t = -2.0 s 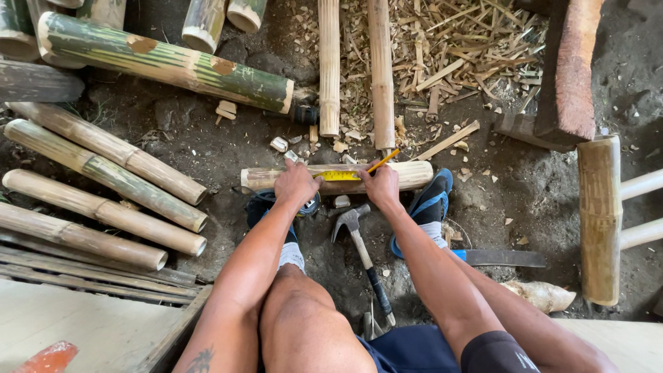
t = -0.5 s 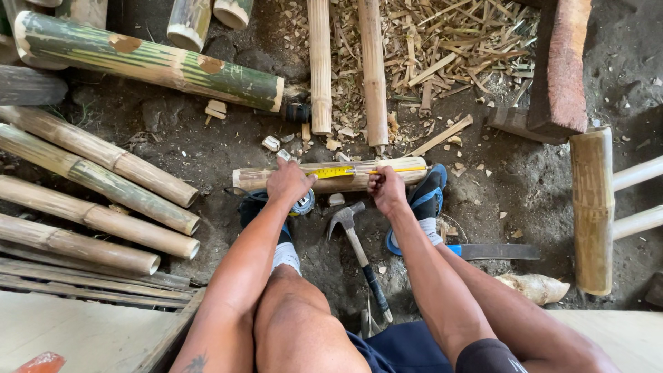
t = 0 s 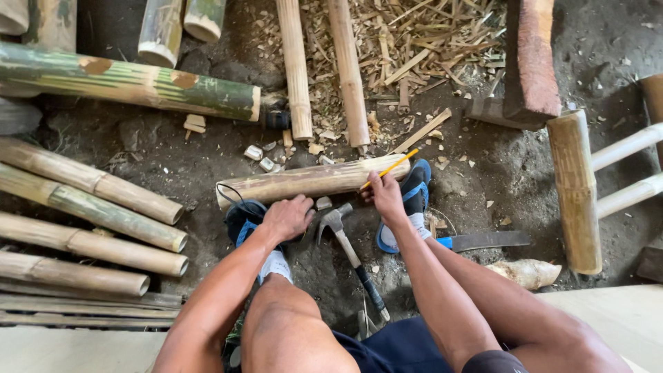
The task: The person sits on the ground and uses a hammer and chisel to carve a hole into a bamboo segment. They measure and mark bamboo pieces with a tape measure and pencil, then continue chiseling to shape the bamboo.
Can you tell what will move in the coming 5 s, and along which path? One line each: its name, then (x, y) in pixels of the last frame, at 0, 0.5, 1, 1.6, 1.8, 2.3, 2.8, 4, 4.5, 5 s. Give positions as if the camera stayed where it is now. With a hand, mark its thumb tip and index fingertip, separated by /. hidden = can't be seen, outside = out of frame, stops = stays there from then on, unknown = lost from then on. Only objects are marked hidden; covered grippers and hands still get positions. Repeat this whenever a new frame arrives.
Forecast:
yellow pencil: (390, 169) (445, 182) (527, 202) (485, 218) (496, 207) (450, 171) (373, 235) (371, 236) (374, 238) (365, 224)
black and yellow tape measure: (297, 228) (320, 236) stops
machete with blue handle: (477, 240) (477, 240) (477, 240) (504, 232) (571, 200) (589, 27) (360, 114) (359, 128) (360, 123) (358, 120)
left hand: (312, 213)/(309, 206) (414, 165)/(432, 154) (522, 206)/(538, 197) (520, 207)/(534, 194) (537, 186)/(557, 170) (487, 140)/(523, 81) (421, 210)/(411, 131) (433, 212)/(429, 152) (431, 219)/(427, 155) (420, 200)/(417, 166)
right hand: (372, 173)/(367, 180) (430, 158)/(425, 164) (445, 229)/(448, 219) (512, 227)/(505, 230) (557, 230)/(576, 218) (570, 188)/(601, 168) (438, 186)/(453, 184) (436, 199)/(456, 191) (437, 196)/(454, 190) (437, 192)/(451, 190)

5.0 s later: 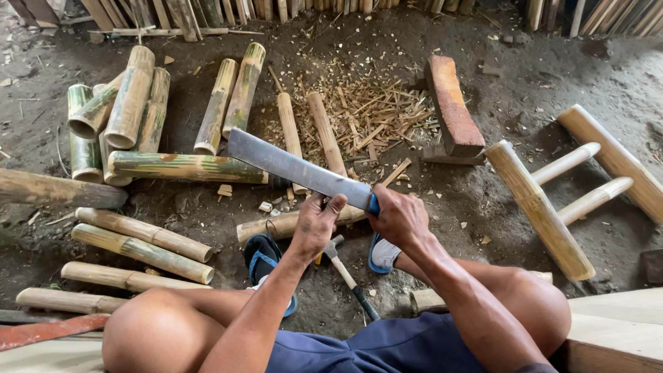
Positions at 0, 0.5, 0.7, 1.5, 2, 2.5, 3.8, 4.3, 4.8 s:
left hand: (345, 198)/(350, 189) (346, 200)/(344, 181) (344, 202)/(336, 173) (346, 204)/(345, 174) (346, 205)/(342, 174) (346, 208)/(340, 174) (342, 205)/(346, 181) (345, 205)/(349, 182) (345, 208)/(343, 176)

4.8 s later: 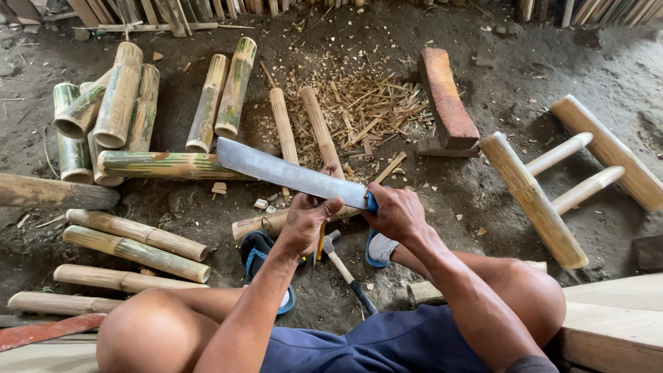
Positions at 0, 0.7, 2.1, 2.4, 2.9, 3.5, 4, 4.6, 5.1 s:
yellow pencil: (322, 228) (324, 225) (325, 224) (329, 215) (396, 219) (459, 247) (421, 191) (333, 206) (337, 216)
machete with blue handle: (308, 180) (309, 173) (310, 177) (334, 143) (455, 146) (456, 284) (443, 255) stops
left hand: (339, 202)/(336, 169) (339, 194)/(344, 173) (339, 197)/(342, 175) (334, 190)/(336, 172) (413, 191)/(430, 185) (457, 218)/(457, 217) (381, 195)/(381, 199) (271, 221)/(273, 224) (293, 242)/(286, 245)
right hand: (365, 207)/(373, 200) (369, 200)/(380, 194) (370, 204)/(380, 196) (381, 188)/(391, 186) (470, 207)/(490, 201) (431, 296)/(446, 303) (405, 192)/(399, 189) (320, 206)/(317, 205) (329, 209)/(326, 208)

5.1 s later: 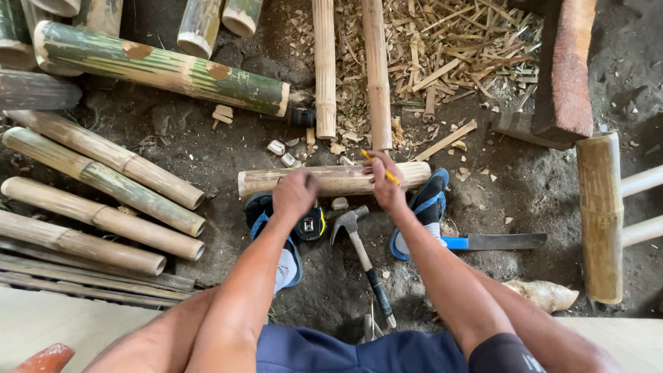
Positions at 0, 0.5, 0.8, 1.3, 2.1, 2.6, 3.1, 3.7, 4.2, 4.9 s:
yellow pencil: (382, 169) (367, 201) (370, 198) (370, 172) (368, 167) (368, 168) (392, 169) (378, 156) (376, 163) (348, 197)
black and yellow tape measure: (310, 224) (333, 220) (339, 228) (262, 206) (298, 204) stops
left hand: (319, 183)/(308, 181) (336, 243)/(331, 202) (359, 220)/(351, 209) (278, 186)/(263, 170) (309, 181)/(298, 174) stops
right hand: (376, 159)/(369, 152) (361, 208)/(359, 200) (355, 215)/(351, 205) (362, 178)/(364, 173) (357, 173)/(357, 171) (358, 172)/(358, 170) (380, 161)/(383, 166) (359, 171)/(367, 170) (357, 173)/(366, 174) (329, 190)/(330, 186)

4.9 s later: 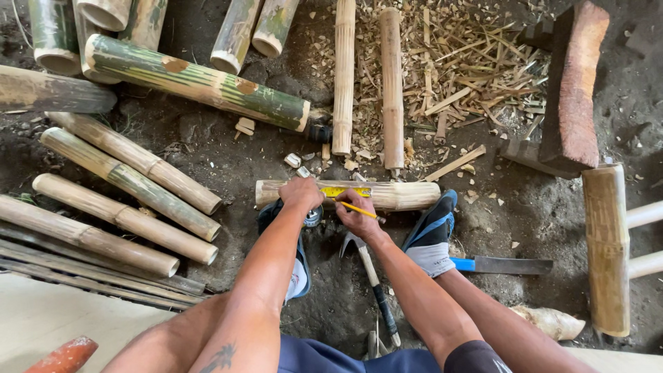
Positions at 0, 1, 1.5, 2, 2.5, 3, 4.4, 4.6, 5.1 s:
yellow pencil: (358, 210) (360, 206) (359, 209) (350, 215) (349, 208) (388, 170) (345, 215) (342, 217) (347, 212)
black and yellow tape measure: (312, 214) (315, 211) (304, 211) (234, 224) (235, 218) stops
pale peeled bamboo tube: (344, 75) (344, 75) (344, 75) (344, 75) (344, 75) (350, 99) (335, 173) stops
left hand: (319, 195)/(311, 189) (320, 192)/(311, 190) (315, 189)/(305, 182) (238, 202)/(233, 188) (310, 157)/(305, 155) (371, 179)/(352, 165) (369, 199)/(338, 160) stops
right hand: (340, 203)/(341, 198) (341, 201)/(342, 198) (342, 199)/(343, 192) (346, 219)/(340, 185) (343, 211)/(341, 182) (374, 155)/(362, 163) (338, 204)/(340, 185) (343, 199)/(340, 186) (348, 199)/(346, 182)

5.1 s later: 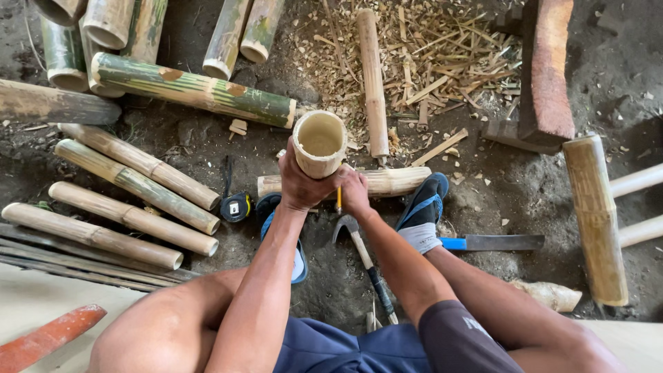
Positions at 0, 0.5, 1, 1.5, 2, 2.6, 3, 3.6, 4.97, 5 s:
yellow pencil: (339, 197) (348, 211) (322, 217) (349, 201) (346, 204) (327, 218) (313, 184) (292, 136) (314, 224) (313, 224)
pale peeled bamboo tube: (318, 154) (325, 155) (327, 158) (330, 154) (327, 153) (329, 151) (328, 138) (324, 130) (322, 79) (323, 76)
left hand: (345, 171)/(317, 134) (349, 170)/(321, 137) (350, 175)/(317, 137) (348, 173)/(317, 134) (346, 171)/(313, 130) (347, 170)/(314, 132) (342, 159)/(309, 120) (339, 145)/(309, 108) (331, 136)/(318, 134) (333, 133)/(321, 133)
right hand: (338, 184)/(336, 169) (343, 211)/(344, 201) (317, 216)/(317, 209) (339, 195)/(337, 195) (340, 201)/(337, 202) (322, 215)/(321, 205) (328, 150)/(328, 141) (314, 134)/(308, 128) (317, 231)/(331, 242) (315, 233)/(331, 244)

